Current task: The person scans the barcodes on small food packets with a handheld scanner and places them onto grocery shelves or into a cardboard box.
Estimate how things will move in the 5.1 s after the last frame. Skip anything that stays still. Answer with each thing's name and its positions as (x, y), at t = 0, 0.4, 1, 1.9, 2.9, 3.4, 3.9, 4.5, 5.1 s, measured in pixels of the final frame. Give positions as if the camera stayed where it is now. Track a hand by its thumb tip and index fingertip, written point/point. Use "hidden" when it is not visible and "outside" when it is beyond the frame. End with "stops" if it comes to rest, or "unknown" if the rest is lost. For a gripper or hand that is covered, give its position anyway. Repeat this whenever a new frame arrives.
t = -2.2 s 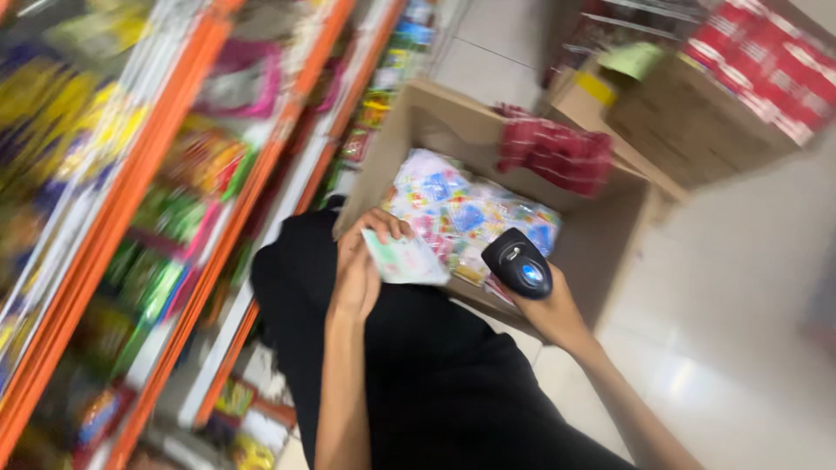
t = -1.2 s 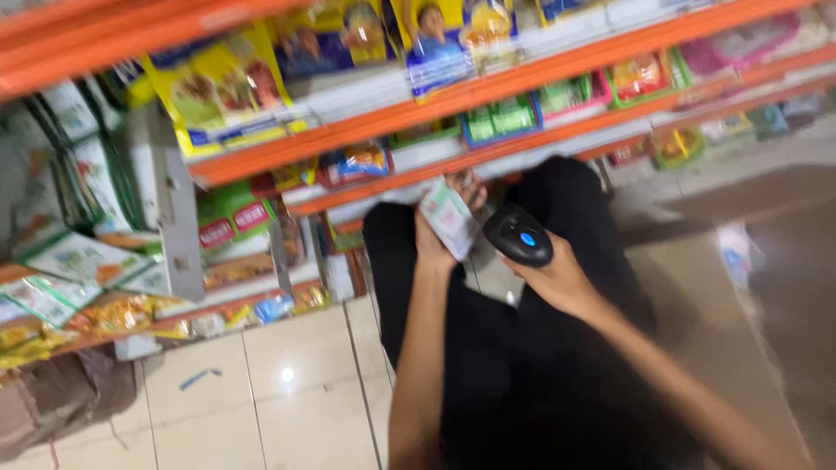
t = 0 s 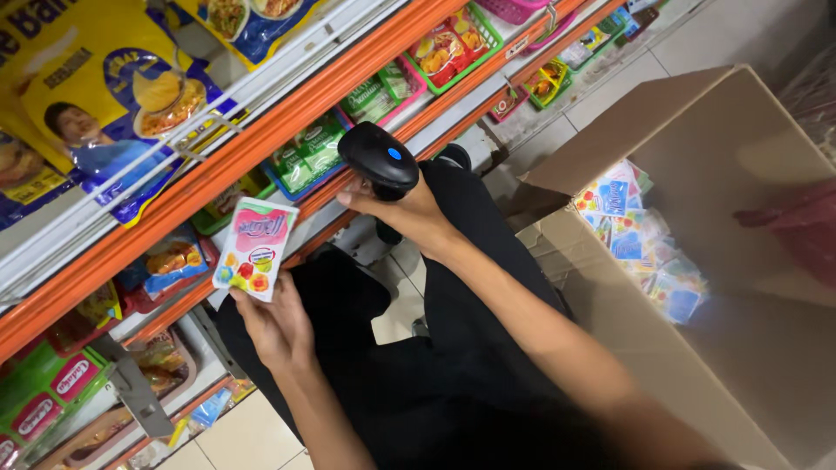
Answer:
black handheld barcode scanner: (379, 159) (388, 158) (381, 162) (366, 191) (368, 209) (358, 267) (370, 282) (397, 223) (440, 314)
pink and green Nutrijell packet: (255, 248) (344, 253) (323, 251) (341, 238) (338, 253) (309, 256) (312, 250) (337, 290) (360, 367)
left hand: (237, 288)/(240, 257) (343, 264)/(320, 256) (345, 258)/(324, 254) (348, 270)/(327, 279) (332, 260)/(301, 236) (313, 269)/(287, 242) (308, 273)/(291, 243) (307, 293)/(310, 266) (266, 462)/(269, 433)
right hand: (342, 201)/(352, 183) (357, 199)/(374, 194) (360, 201)/(367, 197) (363, 225)/(359, 199) (362, 234)/(360, 200) (388, 272)/(361, 248) (388, 281)/(373, 263) (377, 260)/(355, 206) (434, 298)/(421, 289)

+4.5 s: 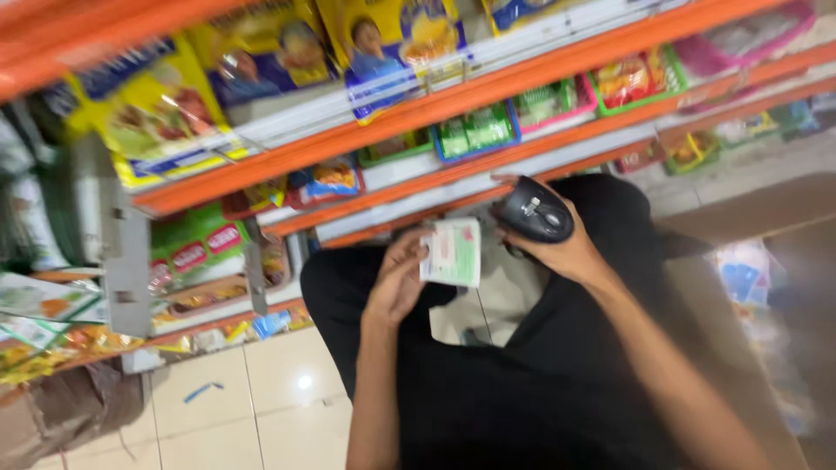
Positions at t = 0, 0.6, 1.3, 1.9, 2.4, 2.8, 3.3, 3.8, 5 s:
black handheld barcode scanner: (533, 211) (532, 310) outside hidden hidden hidden outside outside outside
pink and green Nutrijell packet: (451, 252) (488, 302) hidden hidden hidden hidden hidden hidden hidden
left hand: (421, 246)/(430, 226) (434, 319)/(430, 306) unknown
right hand: (501, 237)/(501, 185) (535, 293)/(523, 281) outside unknown

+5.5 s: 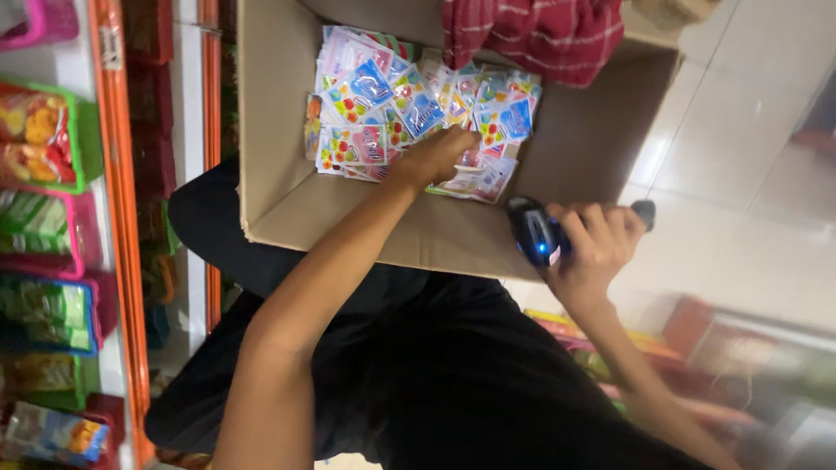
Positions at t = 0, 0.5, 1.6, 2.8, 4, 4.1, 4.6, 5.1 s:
black handheld barcode scanner: (538, 232) (522, 230) (376, 443) (241, 456) (244, 428) outside (176, 425) outside
yellow Nutrijell packet: (457, 104) (360, 220) (308, 398) (189, 420) outside outside (151, 450) outside
left hand: (451, 167)/(476, 143) (340, 290)/(311, 292) (322, 452)/(303, 454) (195, 463)/outside outside outside outside outside
right hand: (553, 230)/(553, 211) (527, 259)/(517, 215) (396, 444)/(378, 433) (259, 460)/(229, 451) outside outside (190, 459)/(169, 431) outside

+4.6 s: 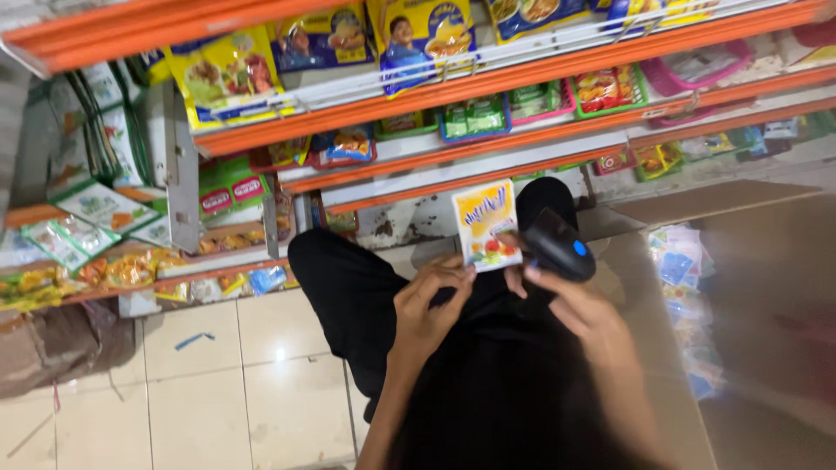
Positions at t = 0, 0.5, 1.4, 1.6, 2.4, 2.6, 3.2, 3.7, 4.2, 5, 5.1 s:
black handheld barcode scanner: (558, 245) (523, 240) outside outside outside outside outside (244, 95) (632, 279) (681, 357) (676, 350)
yellow Nutrijell packet: (487, 226) (499, 138) outside outside outside outside outside stops
left hand: (472, 276)/(460, 282) (580, 295)/(533, 210) (231, 48)/outside (186, 33)/outside outside (238, 1)/outside (233, 8)/outside (269, 60)/(186, 5) (626, 307)/(620, 284) (666, 357)/(711, 331) (655, 362)/(699, 330)
right hand: (534, 265)/(508, 235) (497, 250)/(531, 182) outside outside outside outside outside (382, 62)/outside (756, 316)/(757, 293) (630, 290)/(682, 265) (626, 303)/(654, 284)

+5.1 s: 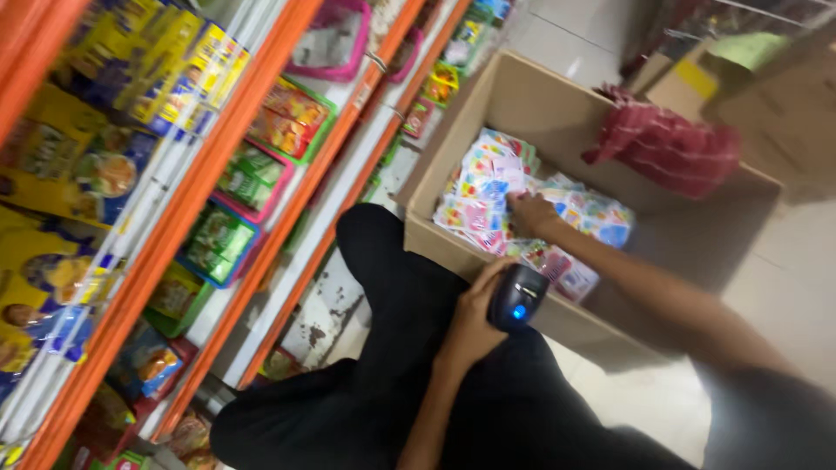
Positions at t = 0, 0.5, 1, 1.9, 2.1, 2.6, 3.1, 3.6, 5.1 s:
black handheld barcode scanner: (517, 298) (525, 302) (436, 346) outside outside outside outside (111, 365) (479, 288)
blue Nutrijell packet: (491, 193) (539, 207) (482, 270) (304, 447) (209, 442) outside outside outside hidden
left hand: (515, 319)/(517, 268) (524, 311)/(523, 272) (463, 355)/(452, 353) (305, 461)/outside outside outside outside (136, 355)/(54, 340) (477, 294)/(475, 263)
right hand: (512, 235)/(517, 201) (529, 201)/(520, 197) (505, 251)/(493, 257) outside (213, 456)/(178, 429) outside outside (174, 315)/(145, 293) (490, 226)/(482, 194)

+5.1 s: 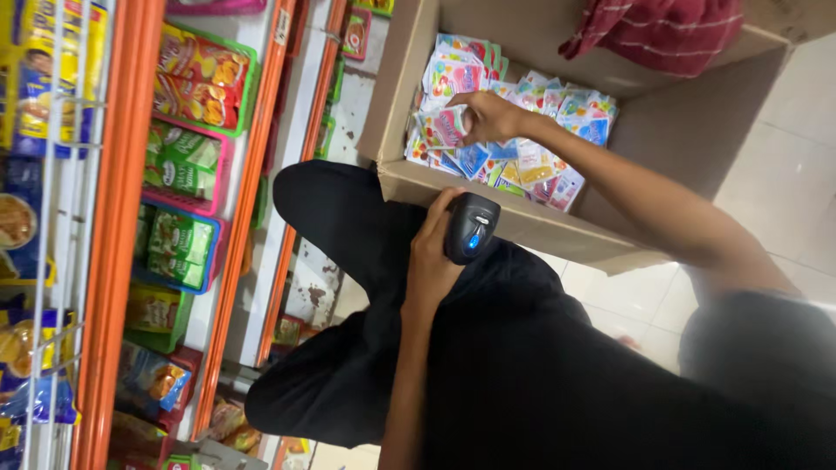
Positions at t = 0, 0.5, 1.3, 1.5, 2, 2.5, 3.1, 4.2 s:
black handheld barcode scanner: (470, 227) (457, 234) (433, 271) (440, 283) (420, 331) (373, 456) outside outside
blue Nutrijell packet: (469, 158) (480, 146) (530, 122) (508, 147) (401, 250) (348, 367) (359, 423) hidden
left hand: (469, 234)/(460, 203) (474, 247)/(453, 206) (456, 293)/(460, 282) (457, 313)/(462, 294) (443, 359)/(423, 326) (357, 427)/(340, 435) (355, 460)/(342, 466) outside
right hand: (464, 148)/(448, 113) (505, 172)/(490, 164) (552, 141)/(549, 139) (536, 157)/(541, 159) (423, 260)/(451, 266) (372, 346)/(366, 332) (360, 423)/(315, 397) unknown

